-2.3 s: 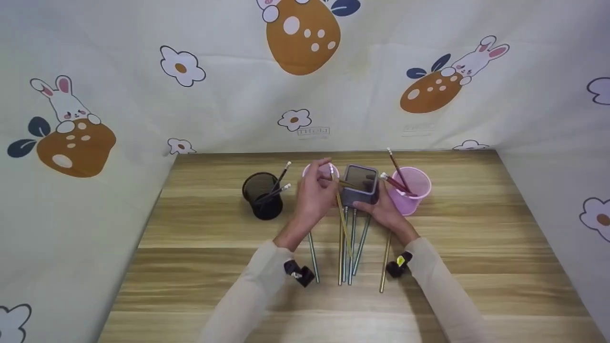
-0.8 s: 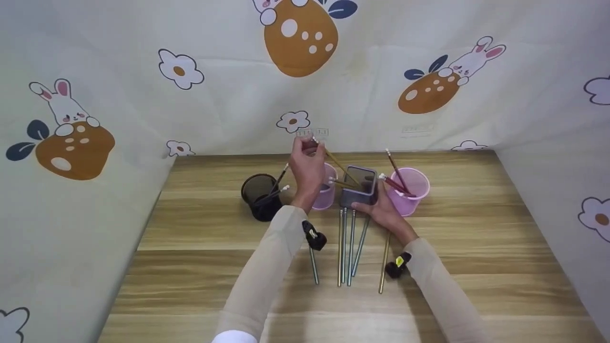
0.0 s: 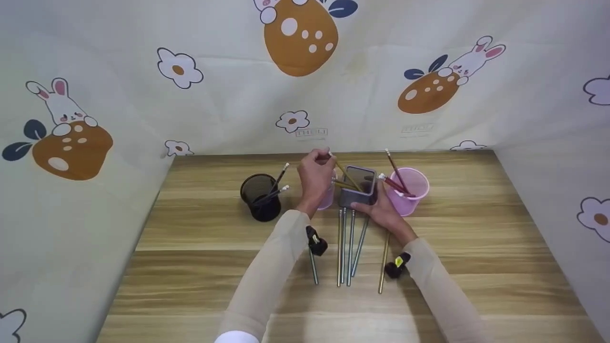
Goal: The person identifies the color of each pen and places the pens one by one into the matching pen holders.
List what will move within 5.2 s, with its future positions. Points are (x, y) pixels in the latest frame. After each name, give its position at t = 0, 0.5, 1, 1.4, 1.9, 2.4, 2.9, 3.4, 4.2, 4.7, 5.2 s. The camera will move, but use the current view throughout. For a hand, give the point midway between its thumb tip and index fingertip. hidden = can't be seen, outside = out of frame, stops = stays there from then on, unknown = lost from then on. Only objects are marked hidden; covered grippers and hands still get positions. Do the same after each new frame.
yellow pencil: (339, 248) (339, 248) (339, 248) (339, 248) (339, 248) (339, 248) (340, 250) (339, 251) (341, 241) (351, 185) (343, 171)
left hand: (329, 157) (332, 161) (322, 161) (322, 186) (333, 214) (335, 222) (334, 223) (333, 221) (342, 201) (337, 156) (321, 154)

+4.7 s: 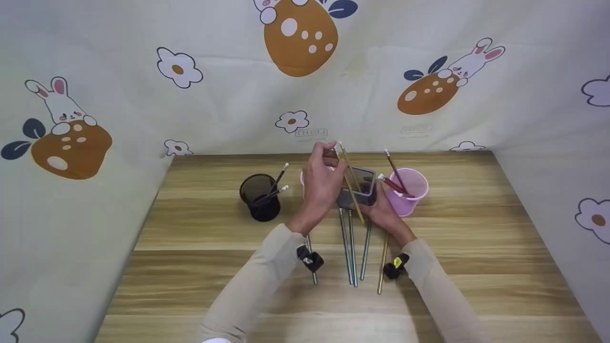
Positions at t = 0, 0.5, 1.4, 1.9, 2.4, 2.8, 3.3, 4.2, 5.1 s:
yellow pencil: (350, 186) (342, 171) (350, 184) (350, 187) (350, 187) (347, 186) stops
left hand: (336, 156) (321, 154) (336, 176) (341, 181) (340, 186) (331, 187) (303, 205) (309, 187) (312, 189)
right hand: (356, 194) (356, 192) (356, 193) (355, 194) (355, 194) (355, 193) (354, 194) (338, 236) (304, 264)

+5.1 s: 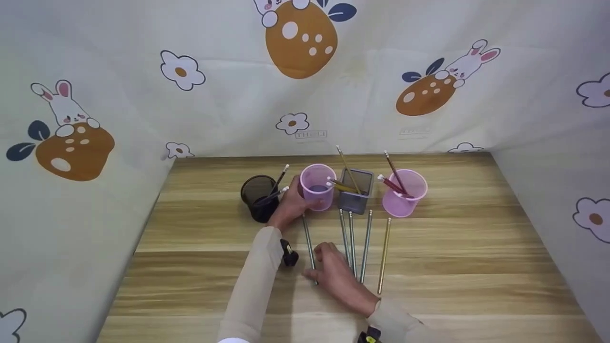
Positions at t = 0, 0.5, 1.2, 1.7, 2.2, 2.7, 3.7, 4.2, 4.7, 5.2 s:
teal pencil: (310, 248) (311, 245) (329, 239) (335, 217) (353, 191) (360, 171) (356, 147) (350, 145) (339, 159) (336, 167)
right hand: (306, 265) (315, 271) (333, 268) (336, 236) (347, 199) (353, 173) (359, 138) (352, 137) (341, 153) (339, 160)

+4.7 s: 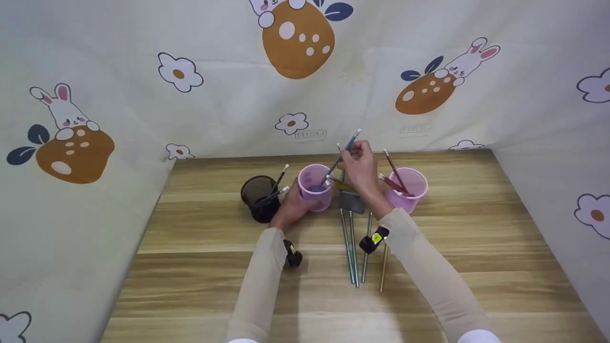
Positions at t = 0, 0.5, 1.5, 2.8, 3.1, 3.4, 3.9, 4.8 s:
teal pencil: (338, 159) (335, 167) (332, 172) stops
right hand: (341, 152) (338, 160) (332, 171) (348, 210) (349, 223) (348, 230) (350, 233) (347, 217)

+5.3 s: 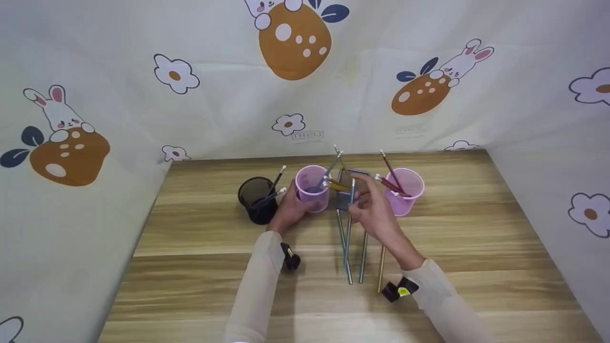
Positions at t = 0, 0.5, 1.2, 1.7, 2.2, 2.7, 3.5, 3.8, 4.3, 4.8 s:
teal pencil: (349, 224) (347, 188) (340, 152) (333, 164) (330, 171) stops
right hand: (348, 195) (358, 164) (356, 134) (345, 146) (340, 157) (339, 158) (341, 174) (344, 189) (339, 224) (337, 230)

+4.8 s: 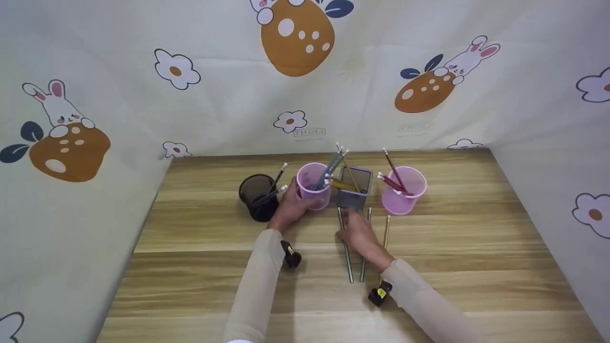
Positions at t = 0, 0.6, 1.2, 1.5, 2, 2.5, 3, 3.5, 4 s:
teal pencil: (345, 246) (347, 248) (343, 217) (337, 195) (340, 157) (336, 162) (332, 170) stops
right hand: (338, 228) (337, 223) (341, 191) (344, 169) (356, 138) (350, 143) (344, 154) (343, 158) (348, 174)

